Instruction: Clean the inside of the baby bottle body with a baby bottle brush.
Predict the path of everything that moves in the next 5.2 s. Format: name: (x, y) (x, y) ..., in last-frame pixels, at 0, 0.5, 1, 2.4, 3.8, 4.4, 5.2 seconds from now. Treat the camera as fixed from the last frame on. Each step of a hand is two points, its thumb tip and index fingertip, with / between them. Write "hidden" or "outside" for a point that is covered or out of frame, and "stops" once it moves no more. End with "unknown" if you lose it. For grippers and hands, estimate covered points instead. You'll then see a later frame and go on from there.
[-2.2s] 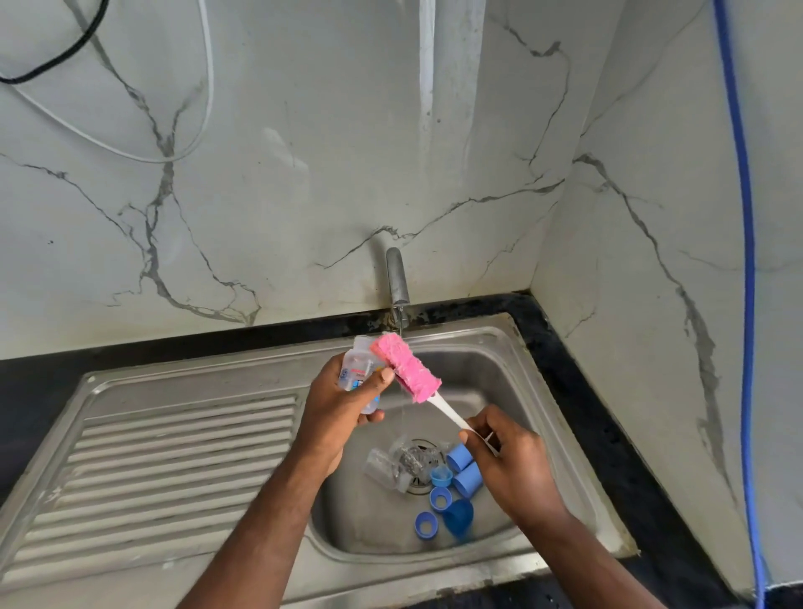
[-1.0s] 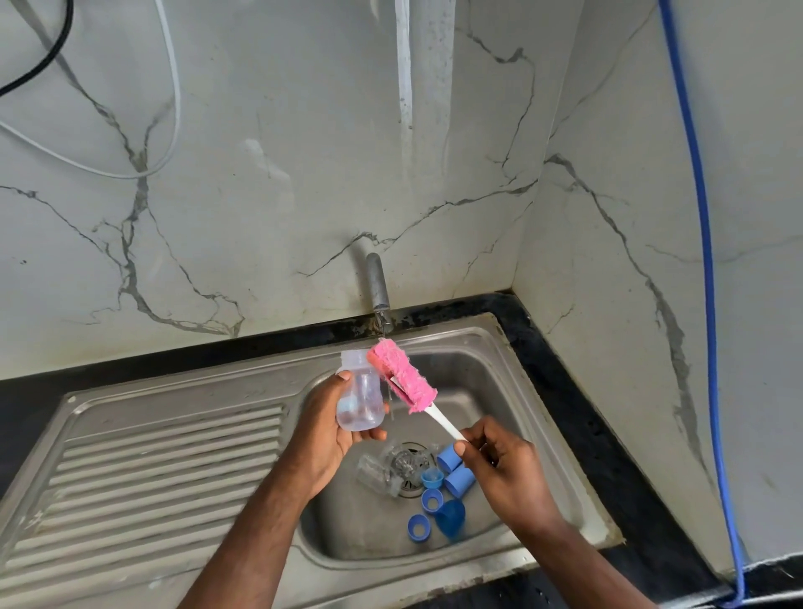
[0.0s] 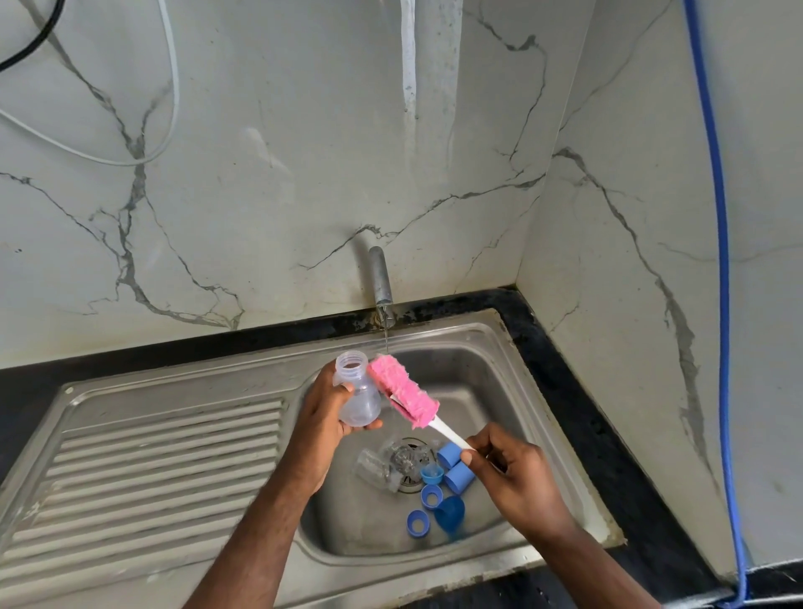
clear baby bottle with cartoon print: (356, 390) (360, 404) (373, 408) (361, 402) (329, 413) (339, 423) (299, 451)
pink sponge bottle brush with white handle: (435, 422) (441, 419) (434, 403) (423, 412) (425, 428) (426, 440) (389, 450)
left hand: (355, 387)/(360, 362) (352, 398)/(360, 375) (369, 405)/(373, 381) (388, 415)/(356, 396) (352, 442)/(329, 398) (362, 458)/(343, 403) (314, 488)/(309, 426)
right hand: (463, 454)/(473, 463) (471, 450)/(482, 460) (465, 437)/(476, 445) (461, 452)/(467, 453) (452, 453)/(432, 442) (396, 445)/(386, 398) (350, 461)/(334, 437)

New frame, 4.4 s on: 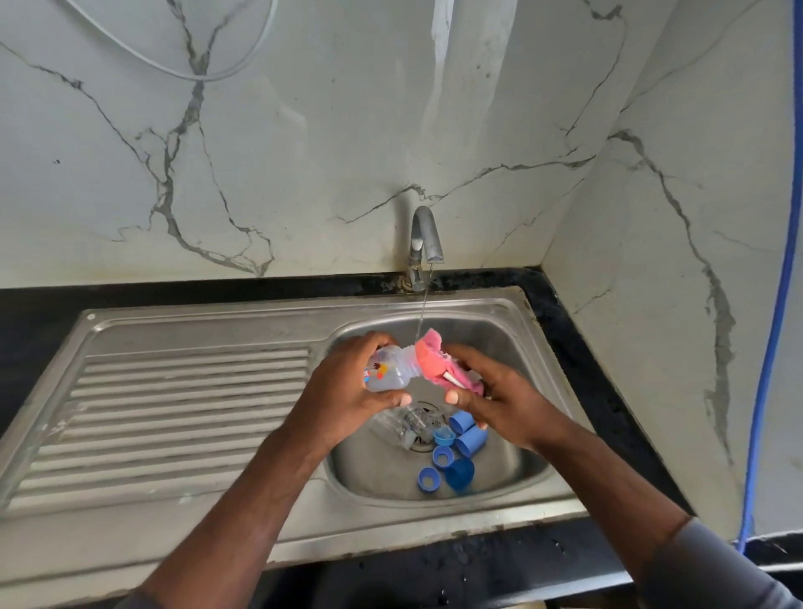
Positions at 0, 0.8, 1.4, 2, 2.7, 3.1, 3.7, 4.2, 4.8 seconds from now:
clear baby bottle with cartoon print: (390, 368) (348, 390) (385, 399) (399, 363) (396, 320) (390, 322) stops
pink sponge bottle brush with white handle: (479, 390) (443, 396) (466, 398) (452, 373) (438, 356) (450, 342) (443, 348) (432, 350) (432, 346)
left hand: (411, 403)/(395, 350) (363, 426)/(359, 369) (397, 435)/(395, 385) (415, 395)/(406, 342) (395, 307)/(385, 286) (385, 299)/(367, 292) (388, 305)/(382, 303) (381, 307)/(382, 301) (374, 303)/(375, 303)
right hand: (449, 392)/(441, 348) (402, 403)/(389, 379) (420, 410)/(404, 370) (480, 381)/(484, 386) (477, 373)/(473, 384) (494, 372)/(479, 356) (468, 359)/(472, 361) (449, 362)/(457, 379) (448, 352)/(449, 367)

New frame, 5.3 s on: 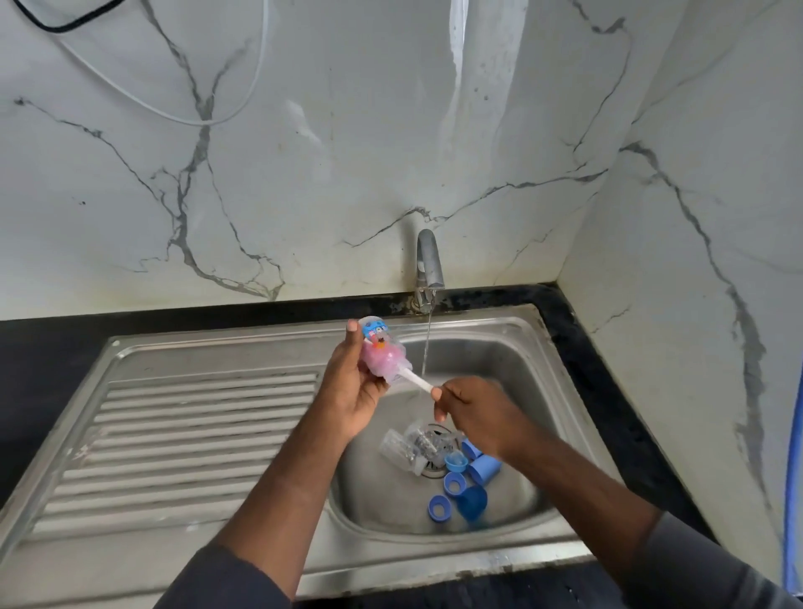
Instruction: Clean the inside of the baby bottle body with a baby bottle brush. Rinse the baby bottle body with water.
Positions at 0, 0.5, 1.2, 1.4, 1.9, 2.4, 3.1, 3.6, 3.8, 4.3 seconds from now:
clear baby bottle with cartoon print: (381, 349) (376, 341) (377, 350) (371, 365) (373, 342) (371, 378) (520, 443) (506, 433) (482, 421) (422, 358)
pink sponge bottle brush with white handle: (423, 384) (423, 383) (421, 380) (406, 398) (425, 397) (458, 411) (608, 429) (621, 433) (642, 452) (642, 452)
left hand: (358, 322)/(381, 332) (364, 306)/(382, 320) (350, 328)/(370, 339) (361, 318)/(375, 336) (342, 314)/(371, 320) (356, 349)/(372, 362) (523, 426)/(531, 435) (504, 410)/(511, 433) (472, 392)/(488, 416) (414, 350)/(419, 354)
right hand: (434, 387)/(440, 420) (425, 379)/(438, 418) (427, 382)/(443, 406) (408, 396)/(423, 431) (432, 398)/(433, 433) (476, 425)/(464, 442) (622, 449)/(626, 445) (628, 446)/(630, 420) (501, 446)/(500, 402) (419, 348)/(424, 343)

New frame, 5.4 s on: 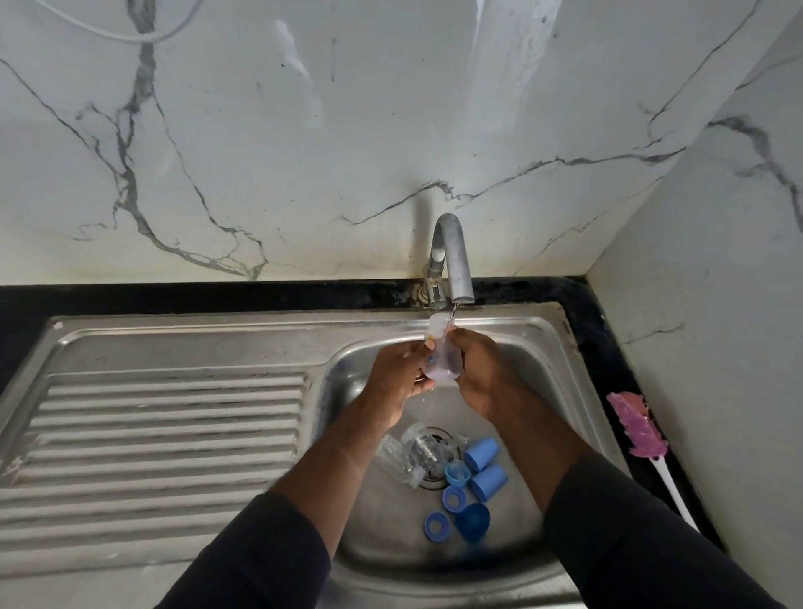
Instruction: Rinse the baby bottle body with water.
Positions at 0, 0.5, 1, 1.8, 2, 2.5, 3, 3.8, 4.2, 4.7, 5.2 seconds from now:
clear baby bottle with cartoon print: (442, 352) (440, 372) (433, 373) (445, 379) (447, 372) (434, 369) (440, 379) (433, 375) (435, 340) (436, 353) (430, 357)
left hand: (432, 342)/(438, 351) (445, 360)/(434, 349) (460, 377)/(438, 352) (454, 364)/(445, 355) (446, 370)/(446, 362) (430, 374)/(421, 355) (398, 373)/(405, 365) (394, 372)/(395, 362) (388, 379)/(387, 390) (388, 363)/(392, 370) (384, 369)/(386, 356)
right hand: (447, 330)/(432, 337) (450, 350)/(439, 359) (440, 348)/(431, 356) (450, 344)/(443, 351) (463, 345)/(451, 348) (435, 365)/(433, 352) (433, 393)/(443, 364) (426, 381)/(439, 344) (428, 357)/(443, 319) (433, 369)/(444, 331) (431, 372)/(436, 331)

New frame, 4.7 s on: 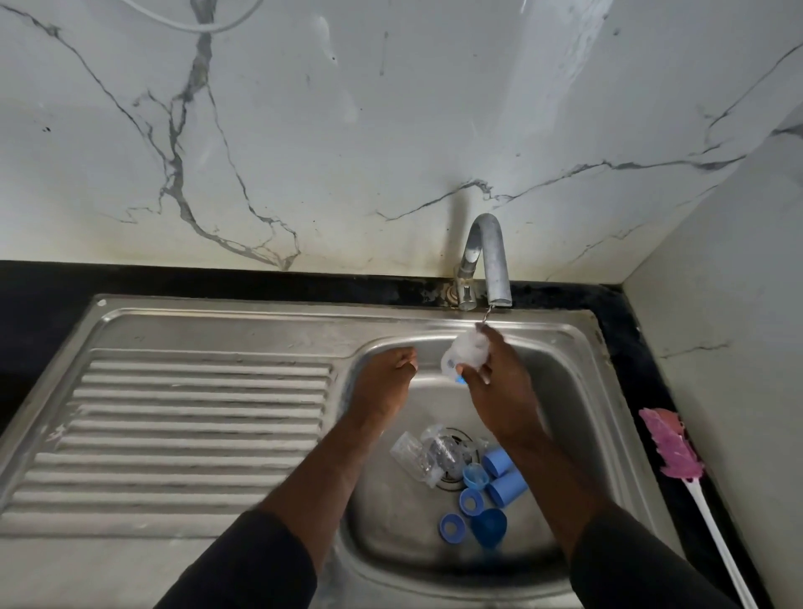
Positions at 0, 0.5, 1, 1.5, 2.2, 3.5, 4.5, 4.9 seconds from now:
clear baby bottle with cartoon print: (464, 357) (458, 360) (455, 372) (446, 376) (451, 375) (452, 368) (416, 384) (409, 381)
left hand: (415, 363)/(419, 370) (411, 368)/(413, 356) (415, 366)/(419, 347) (421, 365)/(432, 351) (465, 392)/(450, 363) (409, 384)/(412, 381) (418, 437)/(409, 379) (410, 438)/(396, 371)
right hand: (460, 372)/(474, 334) (458, 375)/(465, 334) (458, 377)/(465, 339) (446, 381)/(455, 344) (472, 366)/(463, 370) (449, 377)/(464, 346) (425, 383)/(408, 412) (434, 431)/(432, 390)

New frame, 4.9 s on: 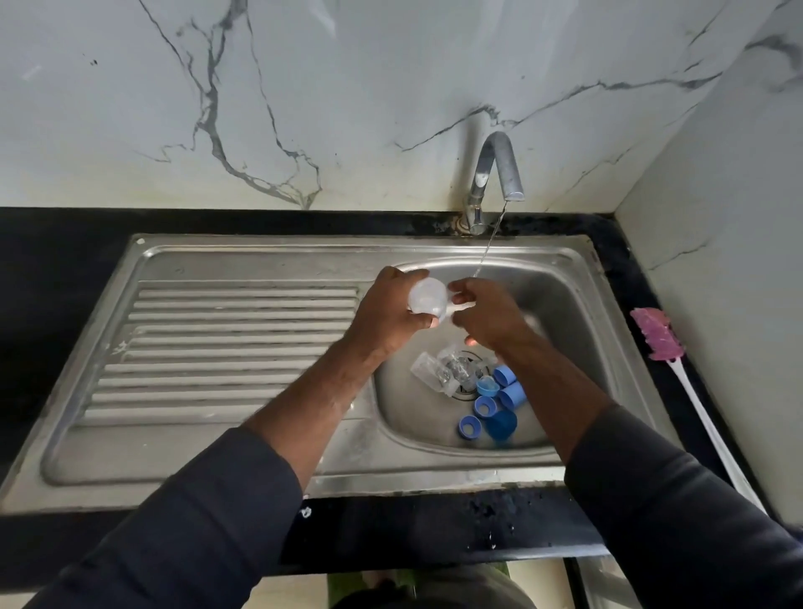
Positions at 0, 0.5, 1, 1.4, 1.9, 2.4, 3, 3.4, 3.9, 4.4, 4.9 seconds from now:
clear baby bottle with cartoon print: (428, 299) (358, 317) (168, 393) (122, 424) (103, 438) (98, 459) (98, 459) (98, 459) (98, 459) (98, 459) hidden
clear baby bottle body: (434, 374) (434, 374) (434, 374) (434, 374) (434, 374) (434, 374) (434, 374) (434, 374) (435, 384) (465, 304) (479, 275)
left hand: (439, 322)/(423, 271) (351, 346)/(334, 301) (140, 431)/(107, 404) (80, 466)/(40, 443) (91, 462)/(14, 446) (315, 377)/(316, 350) (438, 360)/(447, 354) (435, 364)/(441, 358) (424, 374)/(430, 364) (479, 293)/(467, 302) (486, 252)/(477, 254)
right hand: (458, 319)/(454, 289) (357, 346)/(356, 305) (163, 416)/(140, 390) (104, 449)/(82, 419) (154, 413)/(145, 382) (337, 360)/(324, 349) (524, 379)/(516, 377) (515, 383)/(515, 388) (455, 393)/(455, 390) (471, 286)/(477, 282) (492, 260)/(486, 253)

